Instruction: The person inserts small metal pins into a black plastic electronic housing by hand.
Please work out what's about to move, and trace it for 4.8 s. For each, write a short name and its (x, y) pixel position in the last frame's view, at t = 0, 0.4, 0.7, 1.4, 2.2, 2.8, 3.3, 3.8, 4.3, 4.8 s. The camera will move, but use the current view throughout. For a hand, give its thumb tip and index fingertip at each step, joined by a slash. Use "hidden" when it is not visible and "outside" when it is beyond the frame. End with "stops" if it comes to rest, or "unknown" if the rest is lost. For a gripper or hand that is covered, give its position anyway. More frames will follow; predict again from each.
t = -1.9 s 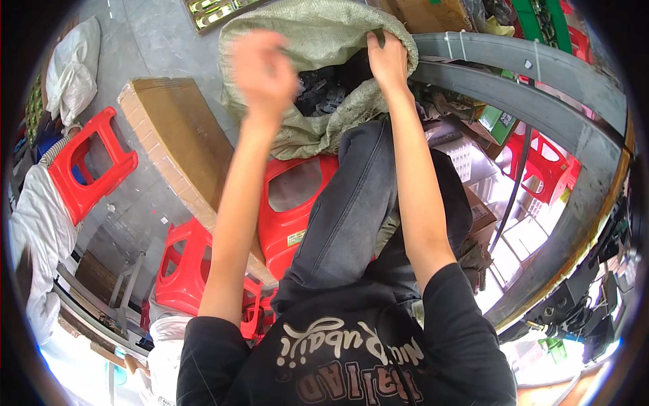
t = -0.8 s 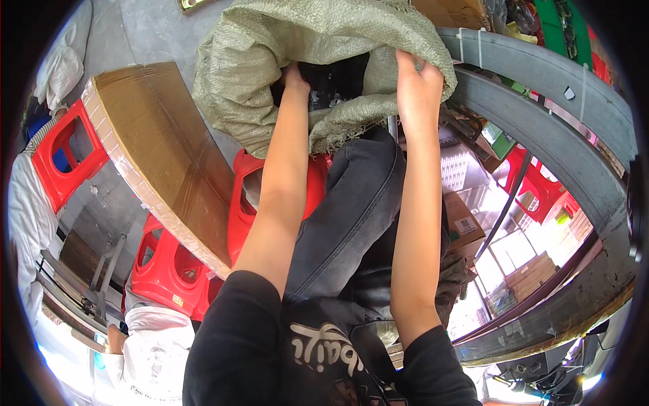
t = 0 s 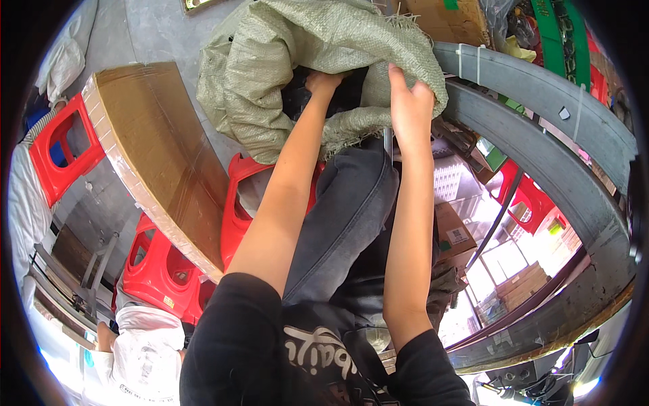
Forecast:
green woven sack: (319, 73) (315, 74) (315, 78) (276, 84) (326, 127) stops
bunch of black plastic housings: (319, 91) (323, 93) (324, 101) (288, 150) hidden (582, 354) (585, 339) stops
small metal pin: hidden hidden hidden hidden hidden hidden (499, 371) (503, 332) (509, 345) (446, 399)
left hand: (350, 74)/(317, 54) (346, 82)/(325, 72) (322, 76)/(314, 75) (270, 132)/(276, 132) unknown
right hand: (393, 63)/(396, 57) (391, 68)/(392, 63) (389, 76)/(390, 73) (349, 60)/(356, 42) (331, 340)/(331, 328) (401, 372)/(410, 365) (464, 377)/(470, 370) (502, 326)/(503, 326) (509, 340)/(509, 337) (446, 389)/(449, 388)

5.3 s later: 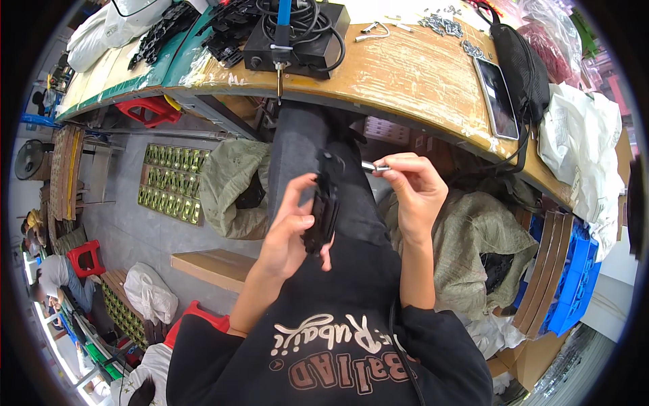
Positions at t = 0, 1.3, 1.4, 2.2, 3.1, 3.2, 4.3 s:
black plastic housing: (324, 203) (338, 204) (341, 202) (320, 198) (292, 155) (292, 155) (290, 149)
small metal pin: (377, 167) (382, 141) (386, 139) (357, 141) (273, 103) (273, 103) (274, 97)
left hand: (309, 213)/(316, 173) (341, 196)/(362, 201) (345, 195)/(365, 200) (325, 187)/(359, 180) (296, 135)/(286, 122) (296, 135)/(286, 122) (297, 131)/(289, 113)
right hand: (383, 174)/(388, 164) (387, 171)/(391, 164) (390, 169)/(394, 162) (360, 168)/(365, 155) (297, 164)/(309, 141) stops

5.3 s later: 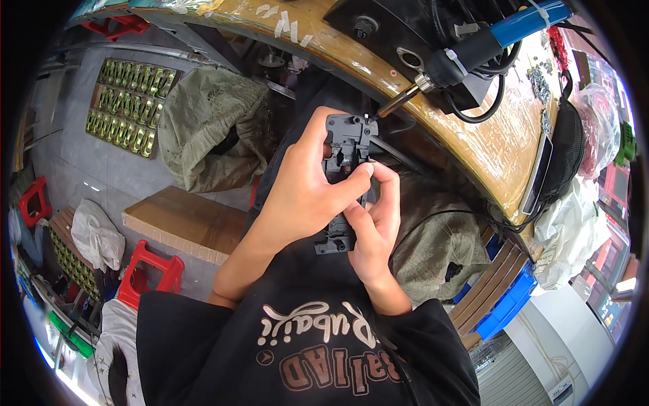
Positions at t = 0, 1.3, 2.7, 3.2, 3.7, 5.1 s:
black plastic housing: (343, 183) (340, 177) (459, 275) (449, 271) hidden hidden
black plastic housing: hidden hidden hidden hidden (266, 235) (399, 239)
right hand: (348, 200)/(367, 164) (342, 193)/(360, 157) (457, 280)/(460, 284) (449, 279)/(449, 287) (537, 164)/(542, 158) (439, 261)/(451, 252)

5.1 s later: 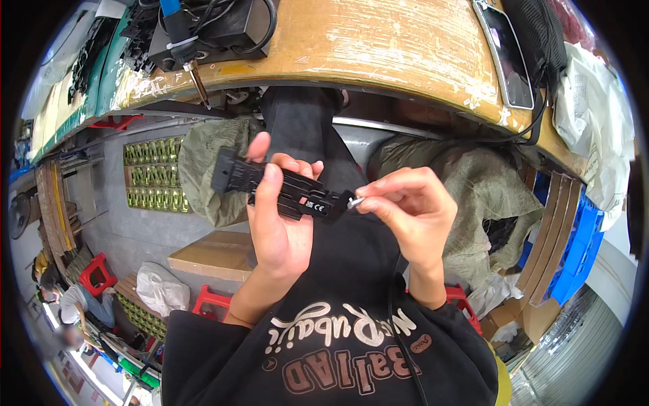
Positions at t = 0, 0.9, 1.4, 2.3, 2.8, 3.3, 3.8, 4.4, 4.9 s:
black plastic housing: (284, 189) (262, 220) (248, 232) (250, 180) (238, 162) (236, 162) (235, 158) (234, 157) (336, 171)
small metal pin: (355, 202) (336, 203) (324, 199) (238, 129) (224, 107) (223, 106) (221, 102) (218, 102) hidden
left hand: (266, 170)/(265, 135) (247, 227)/(226, 200) (302, 242)/(227, 157) (249, 159)/(246, 142) (235, 137)/(230, 122) (233, 137)/(229, 122) (233, 131)/(228, 120) (230, 130)/(227, 119) (312, 170)/(305, 145)
right hand: (368, 204)/(379, 187) (344, 203)/(358, 185) (325, 200)/(324, 185) (272, 191)/(278, 180) (257, 186)/(273, 174) (256, 185)/(272, 171) (255, 179)/(268, 165) (254, 176)/(268, 164) (358, 196)/(365, 179)

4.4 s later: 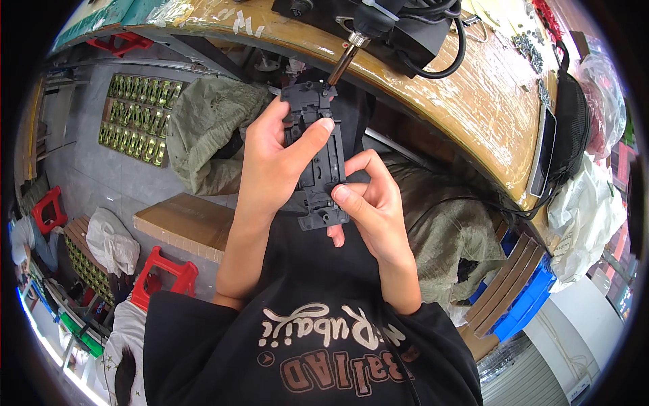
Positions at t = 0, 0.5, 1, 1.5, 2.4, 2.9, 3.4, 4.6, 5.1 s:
black plastic housing: (316, 155) (378, 191) (460, 271) hidden hidden hidden hidden hidden hidden
black plastic housing: hidden hidden hidden hidden hidden hidden outside (358, 229) (358, 231)
small metal pin: hidden hidden hidden hidden (526, 100) (525, 101) (522, 99) (424, 204) (422, 204)
left hand: (329, 124)/(322, 107) (363, 185)/(358, 156) (437, 404)/(455, 405) outside outside unknown
right hand: (338, 187)/(348, 175) (387, 218)/(396, 205) (454, 274)/(456, 278) (518, 188)/(529, 178) (527, 109)/(528, 100) (526, 109)/(527, 101) (524, 107)/(525, 99) (432, 207)/(440, 201) (427, 205)/(438, 205)

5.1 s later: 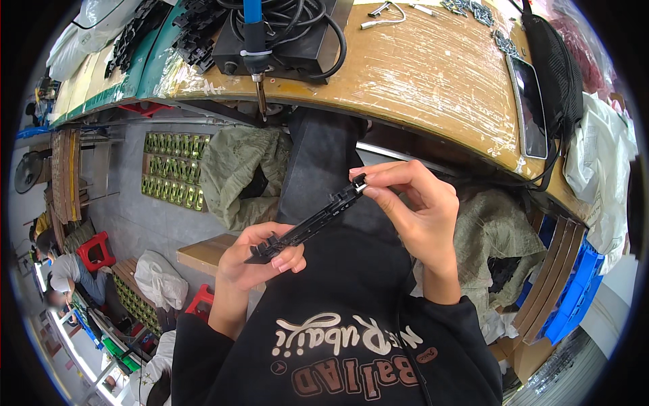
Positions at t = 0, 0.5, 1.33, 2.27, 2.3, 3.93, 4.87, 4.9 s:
black plastic housing: (307, 221) (310, 225) (294, 230) (284, 172) (284, 172) (283, 169) (499, 267) (499, 263)
small metal pin: (361, 188) (358, 189) hidden (281, 119) (281, 119) (277, 115) hidden hidden
left hand: (241, 250)/(292, 226) (246, 252)/(294, 230) (305, 204)/(333, 202) (287, 141)/(278, 135) (287, 142)/(278, 135) (286, 138)/(277, 129) outside outside
right hand: (371, 189)/(376, 184) (368, 192)/(371, 185) (334, 201)/(326, 194) (293, 202)/(300, 167) (293, 203)/(300, 168) (294, 196)/(300, 162) (501, 265)/(507, 270) (500, 264)/(507, 269)

